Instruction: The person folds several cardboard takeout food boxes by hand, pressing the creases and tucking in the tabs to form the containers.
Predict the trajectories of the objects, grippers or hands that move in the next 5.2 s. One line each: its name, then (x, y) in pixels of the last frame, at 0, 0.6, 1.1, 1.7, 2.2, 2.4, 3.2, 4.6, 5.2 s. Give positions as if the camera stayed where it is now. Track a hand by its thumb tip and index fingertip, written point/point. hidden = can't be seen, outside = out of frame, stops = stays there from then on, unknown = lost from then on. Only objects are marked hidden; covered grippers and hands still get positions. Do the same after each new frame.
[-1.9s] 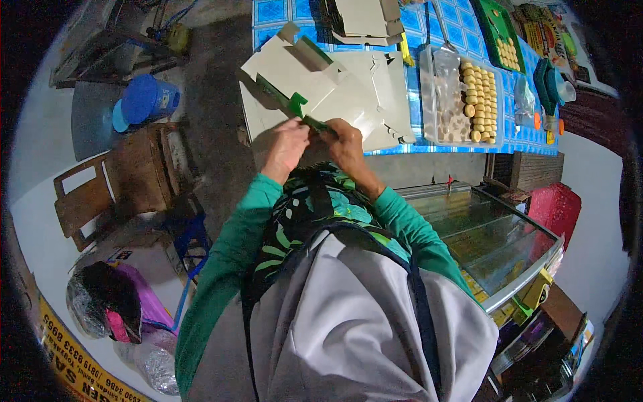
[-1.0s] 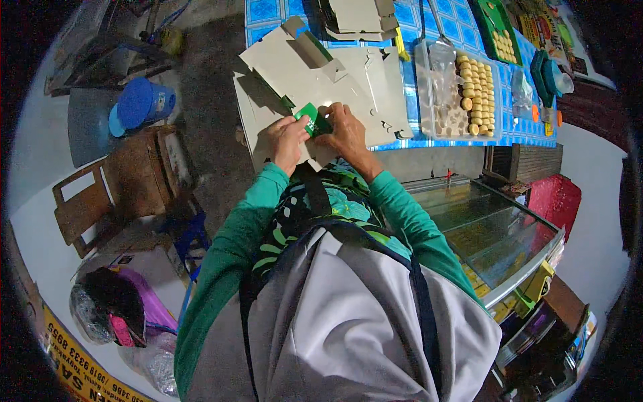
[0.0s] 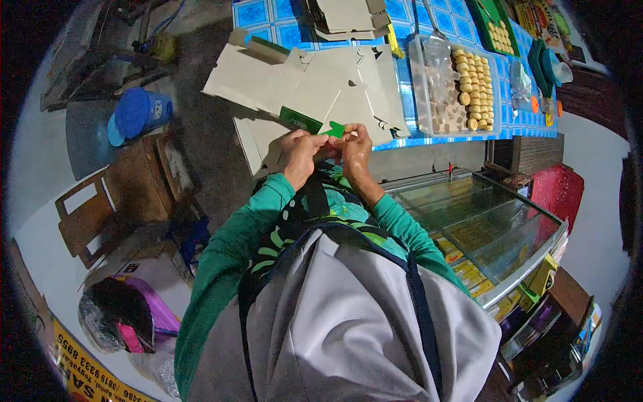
green and yellow cardboard box blank: (291, 88) (315, 89) (306, 89) (297, 86) (299, 74) (297, 81) outside outside outside
green and yellow cardboard box blank: (362, 85) (362, 85) (362, 85) (362, 85) (362, 85) (362, 85) (362, 85) (314, 106) (312, 103)
left hand: (323, 133)/(316, 136) (308, 141)/(301, 147) (312, 144)/(303, 147) (313, 149)/(301, 148) (315, 150)/(302, 147) (312, 151)/(299, 150) (329, 37)/(320, 28) (272, 142)/(254, 131) (262, 126)/(259, 128)
right hand: (332, 132)/(343, 127) (358, 125)/(360, 117) (342, 145)/(347, 128) (347, 109)/(349, 96) (332, 130)/(344, 92) (328, 124)/(338, 89) (382, 10)/(388, 2) (379, 99)/(389, 94) (371, 93)/(377, 87)

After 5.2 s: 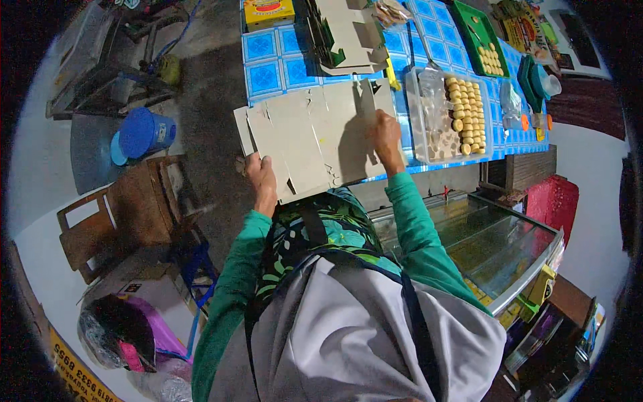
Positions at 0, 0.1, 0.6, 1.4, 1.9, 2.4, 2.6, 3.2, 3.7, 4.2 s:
green and yellow cardboard box blank: (320, 140) (318, 140) (312, 140) (323, 109) (339, 140) (336, 152) (334, 153) (344, 150) (339, 150) (326, 162)
left hand: (267, 157)/(264, 158) (269, 158)/(264, 161) (274, 155)/(269, 156) (282, 160)/(278, 150) (347, 180)/(345, 164) (316, 177)/(319, 163) (287, 169)/(294, 164) (367, 160)/(363, 135) (328, 183)/(330, 173) (308, 197)/(302, 195)
right hand: (370, 125)/(375, 119) (364, 126)/(365, 120) (355, 130)/(362, 118) (378, 100)/(379, 100) (368, 89)/(370, 86) (346, 168)/(340, 144) (336, 165)/(336, 148) (326, 179)/(322, 161) (366, 126)/(362, 122) (327, 183)/(328, 176)

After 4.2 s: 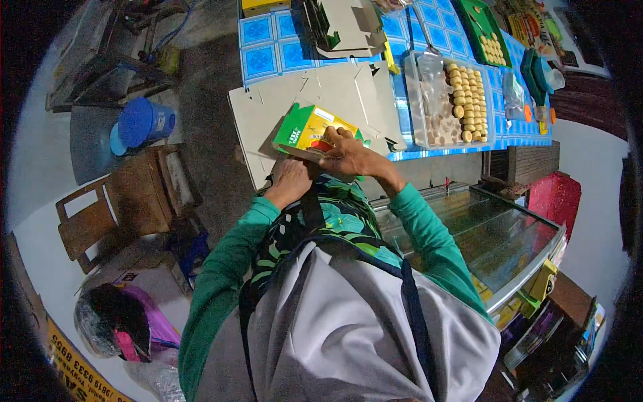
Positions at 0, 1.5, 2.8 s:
green and yellow cardboard box blank: (318, 141) (326, 124) (331, 115)
left hand: (304, 181)/(298, 179) (228, 104)/(229, 99) (294, 136)/(293, 138)
right hand: (322, 166)/(323, 158) (372, 120)/(365, 114) (314, 151)/(309, 141)

